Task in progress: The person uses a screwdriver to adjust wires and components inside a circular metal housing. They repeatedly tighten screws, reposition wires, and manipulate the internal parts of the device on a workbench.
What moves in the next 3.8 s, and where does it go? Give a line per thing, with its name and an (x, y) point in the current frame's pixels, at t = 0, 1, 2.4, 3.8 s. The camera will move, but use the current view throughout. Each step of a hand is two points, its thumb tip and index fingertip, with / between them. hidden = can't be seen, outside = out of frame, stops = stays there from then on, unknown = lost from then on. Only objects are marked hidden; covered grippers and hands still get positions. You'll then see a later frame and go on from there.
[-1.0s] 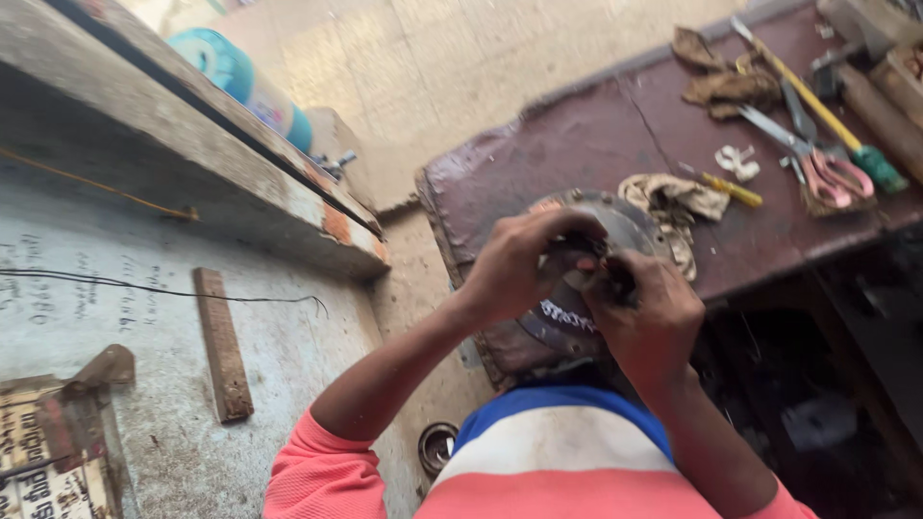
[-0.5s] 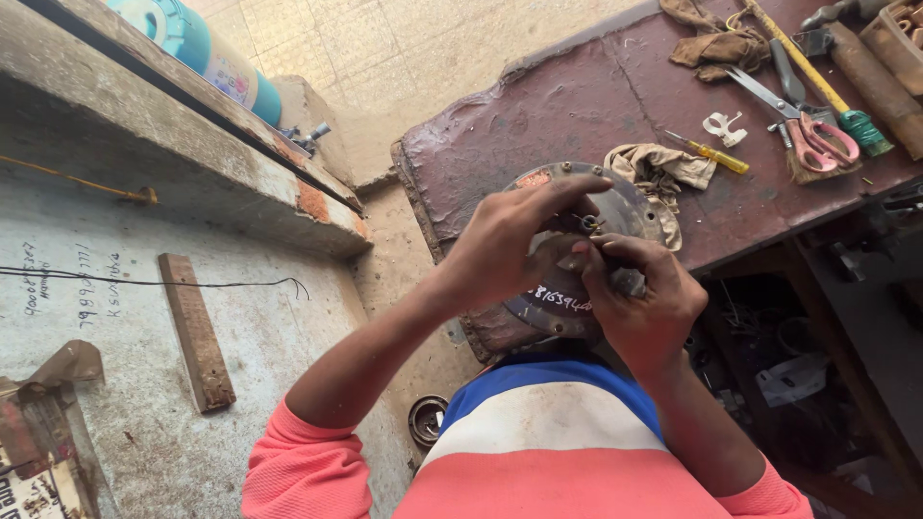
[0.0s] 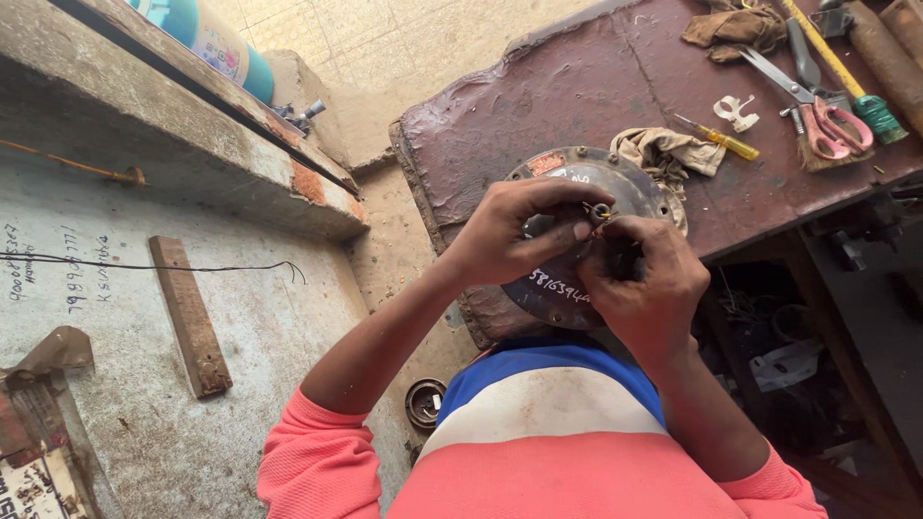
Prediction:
thin yellow and black wires: (600, 221) (587, 199) (602, 224) (608, 232)
left hand: (584, 231)/(599, 198) (581, 212)/(596, 188) (585, 237)/(603, 214) (592, 241)/(609, 222)
right hand: (597, 236)/(615, 225) (573, 227)/(609, 207) (597, 250)/(613, 232) (596, 248)/(629, 240)

